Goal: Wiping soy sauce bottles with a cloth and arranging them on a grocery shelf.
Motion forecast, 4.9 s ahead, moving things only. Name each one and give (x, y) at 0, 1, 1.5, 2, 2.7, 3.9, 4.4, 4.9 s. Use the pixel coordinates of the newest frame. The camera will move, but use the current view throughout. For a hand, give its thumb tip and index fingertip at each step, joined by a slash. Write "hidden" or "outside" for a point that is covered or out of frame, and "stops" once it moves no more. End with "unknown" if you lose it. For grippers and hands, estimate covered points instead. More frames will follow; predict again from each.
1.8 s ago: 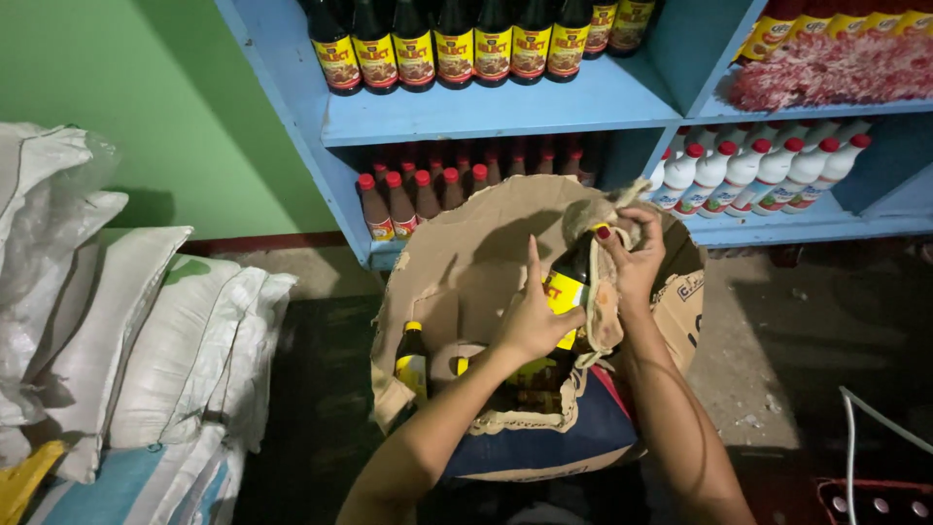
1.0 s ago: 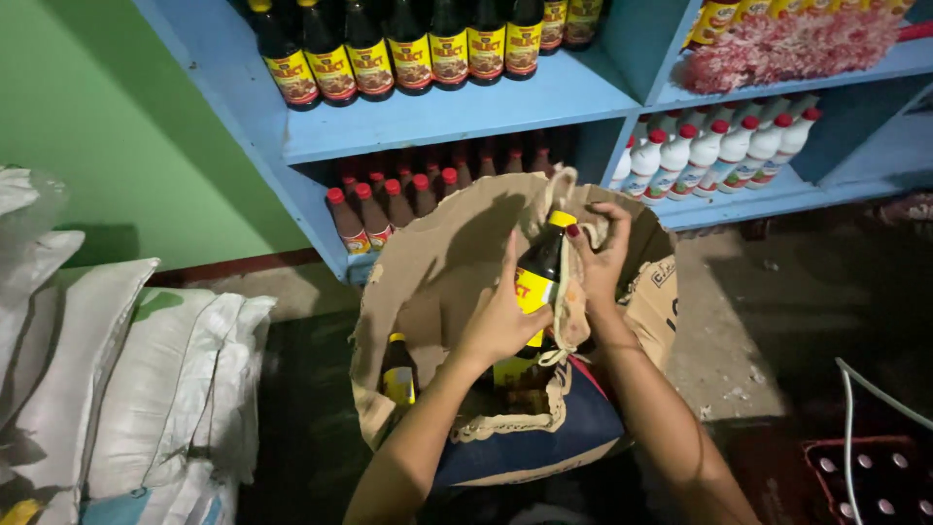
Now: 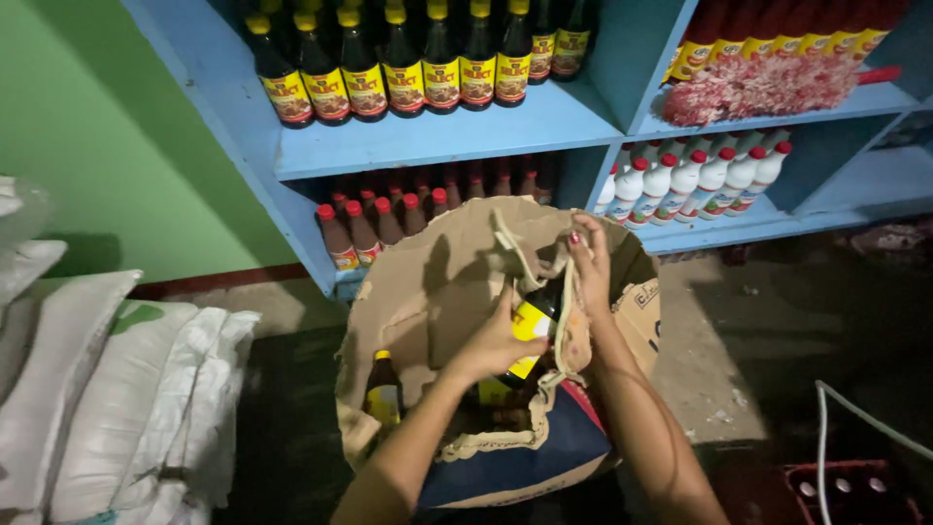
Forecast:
soy sauce bottle with yellow cap: (535, 324) (437, 262) (462, 222) (529, 68) (546, 15) (531, 14) (562, 22) (562, 22)
beige wiping cloth: (569, 314) (524, 323) stops
left hand: (546, 341)/(512, 284) (442, 259)/(454, 253) (504, 244)/(482, 222) (555, 137)/(514, 97) (531, 142)/(516, 106) (531, 143)/(505, 112) (526, 149)/(515, 116) (500, 233)/(503, 213)
right hand: (570, 240)/(575, 218) (521, 302)/(525, 269) (490, 268)/(505, 215) (542, 146)/(555, 110) (552, 104)/(568, 73) (541, 106)/(557, 77) (539, 115)/(566, 86) (573, 170)/(573, 176)

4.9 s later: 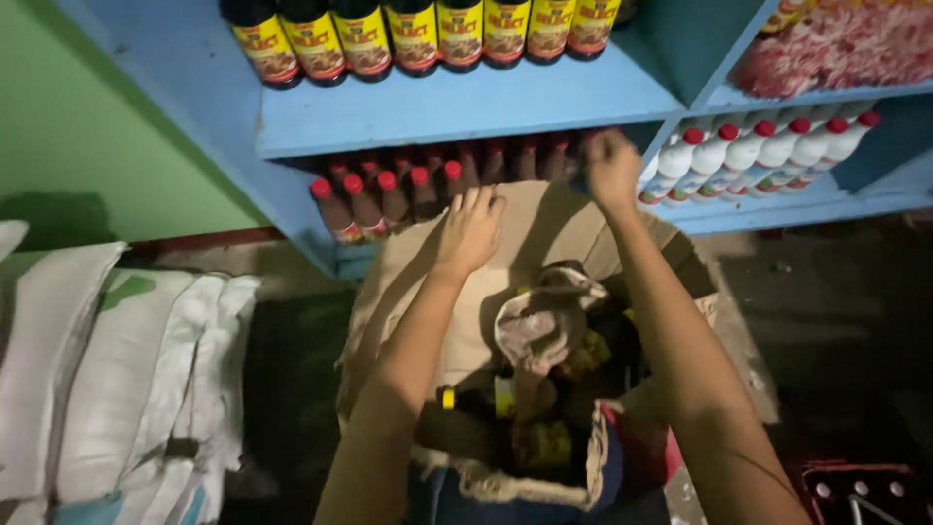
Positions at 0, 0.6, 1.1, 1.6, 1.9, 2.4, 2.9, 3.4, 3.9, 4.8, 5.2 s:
soy sauce bottle with yellow cap: (501, 398) (501, 398) (502, 364) (507, 309) (536, 295) (538, 263) (543, 243) (520, 294) (530, 316) (525, 312) (501, 338)
beige wiping cloth: (539, 327) (538, 290) (512, 227) (505, 272) (491, 298) (521, 260) (538, 262) (528, 284) (561, 255) (550, 245) (556, 308)
left hand: (499, 221)/(504, 196) (470, 345)/(473, 325) (447, 363)/(453, 346) (485, 281)/(472, 256) (542, 245)/(507, 226) (487, 238)/(459, 203) (507, 272)/(499, 225) (519, 289)/(494, 242) (535, 323)/(539, 324) (545, 305)/(530, 279) (479, 255)/(534, 293)
right hand: (591, 143)/(591, 149) (513, 267)/(522, 264) (579, 204)/(544, 193) (535, 239)/(523, 231) (484, 288)/(494, 235) (534, 235)/(538, 212) (548, 227)/(546, 213) (525, 233)/(527, 227) (578, 233)/(557, 240) (569, 204)/(554, 210) (546, 257)/(530, 277)

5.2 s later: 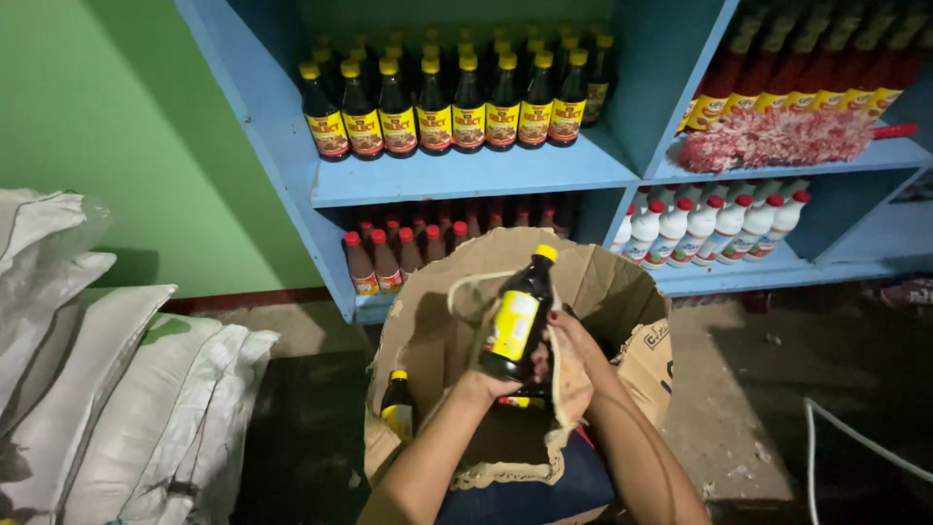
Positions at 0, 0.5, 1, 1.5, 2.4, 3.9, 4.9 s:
soy sauce bottle with yellow cap: (519, 315) (541, 326) (533, 323) (533, 334) (527, 340) (538, 326) (465, 290)
beige wiping cloth: (563, 365) (572, 367) (559, 360) (562, 367) (556, 373) (549, 328) (486, 353)
left hand: (497, 301)/(542, 330) (524, 312)/(552, 322) (512, 309)/(538, 320) (523, 314)/(546, 322) (528, 323)/(539, 320) (528, 334)/(526, 309) (458, 296)/(496, 300)
right hand: (551, 317)/(539, 336) (571, 310)/(541, 310) (558, 309)/(541, 304) (555, 312)/(548, 283) (569, 291)/(537, 295) (563, 282)/(558, 274) (474, 353)/(480, 300)

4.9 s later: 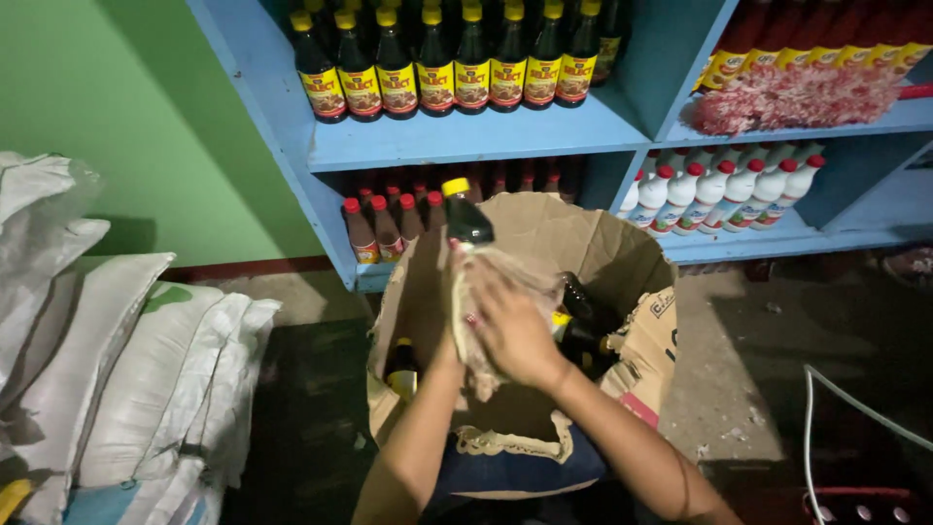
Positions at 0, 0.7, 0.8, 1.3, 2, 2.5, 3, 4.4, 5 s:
soy sauce bottle with yellow cap: (471, 248) (480, 246) (484, 252) (498, 259) (513, 281) (486, 261) (510, 275) (522, 274) (508, 262)
beige wiping cloth: (493, 311) (483, 340) (485, 336) (555, 303) (537, 323) (511, 354) (538, 307) (555, 310) (531, 336)
left hand: (464, 254)/(503, 258) (503, 258)/(503, 257) (506, 262)/(503, 259) (465, 241)/(498, 242) (489, 253)/(516, 257) (469, 238)/(493, 247) (483, 248)/(517, 257) (501, 248)/(531, 265) (487, 244)/(515, 249)
right hand: (481, 311)/(487, 256) (493, 307)/(518, 252) (499, 299)/(525, 246) (569, 254)/(572, 254) (536, 279)/(533, 265) (500, 317)/(494, 305) (538, 269)/(536, 254) (551, 259)/(555, 245) (524, 296)/(520, 283)

